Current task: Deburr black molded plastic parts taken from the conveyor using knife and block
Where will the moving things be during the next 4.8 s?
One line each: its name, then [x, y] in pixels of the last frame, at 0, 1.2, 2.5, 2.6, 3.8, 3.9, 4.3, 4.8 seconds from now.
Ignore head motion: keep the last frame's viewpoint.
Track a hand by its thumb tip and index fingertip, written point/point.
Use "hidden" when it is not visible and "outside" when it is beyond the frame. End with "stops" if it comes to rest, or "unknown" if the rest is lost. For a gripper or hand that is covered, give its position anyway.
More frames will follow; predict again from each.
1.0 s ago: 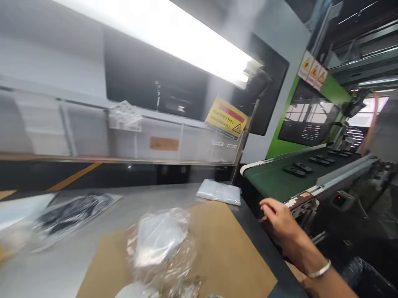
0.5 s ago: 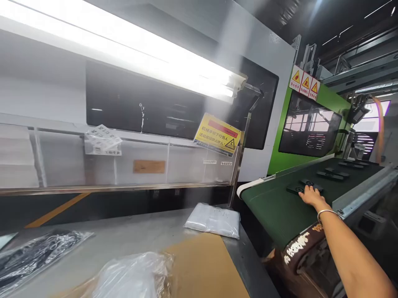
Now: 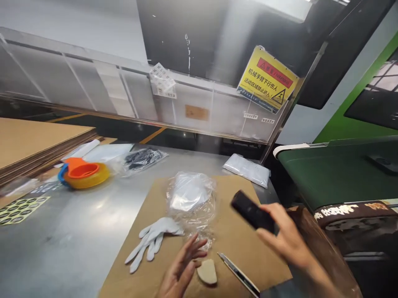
black molded plastic housing: [253, 213] outside outside outside outside outside outside outside
beige wedge-shaped block: [207, 272] outside outside outside outside outside [207, 275] [211, 276]
slim utility knife: [239, 275] [239, 275] [239, 275] [239, 275] [239, 275] [239, 275] [239, 275] [233, 260]
right hand: [261, 225]/[260, 207] outside outside outside outside outside [205, 282]/[205, 263] [234, 262]/[234, 259]

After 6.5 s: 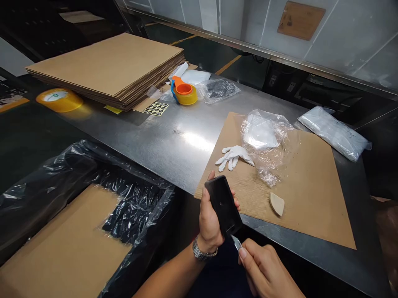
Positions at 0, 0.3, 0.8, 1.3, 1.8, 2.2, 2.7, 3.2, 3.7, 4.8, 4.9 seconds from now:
black molded plastic housing: [223, 206] [223, 206] [223, 208] [223, 207] [213, 206] [212, 207] [214, 206] [222, 208] [225, 210] stops
slim utility knife: [239, 246] [238, 246] [239, 246] [238, 247] [243, 243] [237, 247] [237, 245] [253, 235] [252, 244] [256, 241] [255, 241]
left hand: [206, 187]/[213, 172] [205, 188]/[211, 172] [204, 193]/[209, 175] [204, 194]/[208, 174] [191, 197]/[195, 175] [185, 203]/[189, 177] [190, 201]/[193, 178] [210, 187]/[216, 176] [213, 187]/[220, 176] [217, 186]/[222, 176] [217, 187]/[222, 176]
right hand: [237, 248]/[249, 272] [237, 249]/[248, 273] [239, 248]/[246, 273] [236, 249]/[243, 275] [249, 255]/[242, 245] [245, 256]/[238, 244] [249, 256]/[239, 242] [258, 248]/[252, 225] [259, 256]/[255, 237] [264, 248]/[262, 251] [262, 247]/[263, 257]

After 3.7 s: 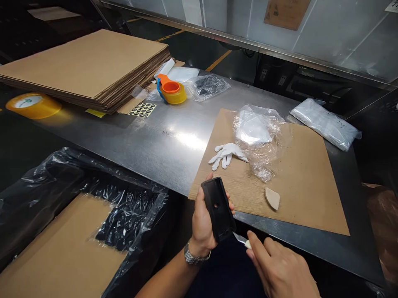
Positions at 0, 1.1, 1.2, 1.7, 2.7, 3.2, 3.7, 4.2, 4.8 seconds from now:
black molded plastic housing: [218, 209] [221, 210] [221, 210] [223, 209] [241, 225] [247, 247] [246, 234] [238, 223] [247, 195]
slim utility knife: [246, 243] [250, 239] [249, 239] [246, 237] [309, 206] stops
left hand: [204, 187]/[213, 175] [208, 186]/[214, 175] [209, 187]/[215, 175] [213, 189]/[216, 175] [243, 198]/[255, 206] [249, 212]/[269, 246] [248, 209]/[251, 200] [238, 196]/[241, 191] [251, 176]/[253, 175]
right hand: [254, 253]/[250, 234] [258, 245]/[257, 248] [257, 244]/[258, 254] [251, 241]/[256, 251] [260, 234]/[253, 219] [254, 224]/[249, 215] [258, 223]/[256, 206] [243, 245]/[252, 201] [269, 146]/[267, 144]

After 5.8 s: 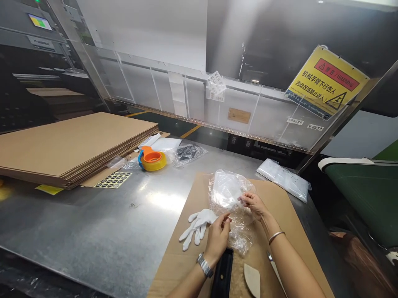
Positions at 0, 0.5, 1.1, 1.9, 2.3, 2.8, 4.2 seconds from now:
black molded plastic housing: [223, 274] [223, 274] [223, 274] [223, 274] [223, 274] [223, 279] outside
small clear plastic bag: [230, 199] [236, 204] [239, 208] [239, 222] [235, 235] [206, 236] [197, 280]
left hand: [230, 218]/[231, 213] [233, 208]/[231, 205] [243, 205]/[242, 208] [233, 223]/[234, 223] [228, 235]/[231, 242] [205, 253]/[212, 244] [201, 297]/[207, 291]
right hand: [240, 197]/[238, 195] [244, 205]/[241, 203] [244, 216]/[245, 209] [245, 220]/[245, 220] [240, 237]/[242, 243] [227, 295]/[228, 297] outside

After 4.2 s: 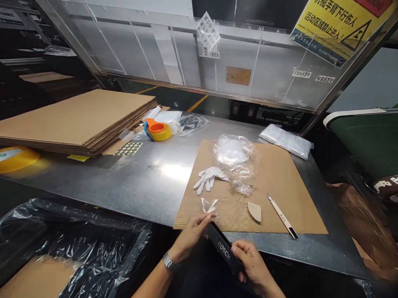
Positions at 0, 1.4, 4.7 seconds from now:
black molded plastic housing: [224, 248] [237, 219] hidden
black molded plastic housing: hidden outside [206, 195]
small clear plastic bag: [210, 209] [239, 216] hidden
left hand: [214, 216]/[219, 216] [254, 244]/[266, 242] [220, 207]/[219, 201]
right hand: [230, 244]/[232, 258] [257, 231]/[251, 223] [253, 213]/[249, 201]

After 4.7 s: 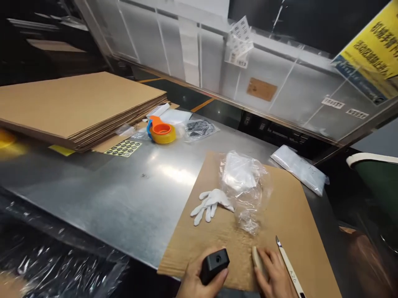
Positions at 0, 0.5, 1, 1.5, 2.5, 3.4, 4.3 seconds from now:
black molded plastic housing: [215, 265] outside outside outside outside outside outside
beige wedge-shaped block: [257, 259] outside outside outside outside [266, 261] [266, 261]
left hand: [226, 271]/[225, 256] outside [233, 257]/[248, 266] [229, 284]/[241, 263] [209, 264]/[222, 265] outside/[234, 289] outside/[234, 284]
right hand: [259, 266]/[256, 247] outside unknown

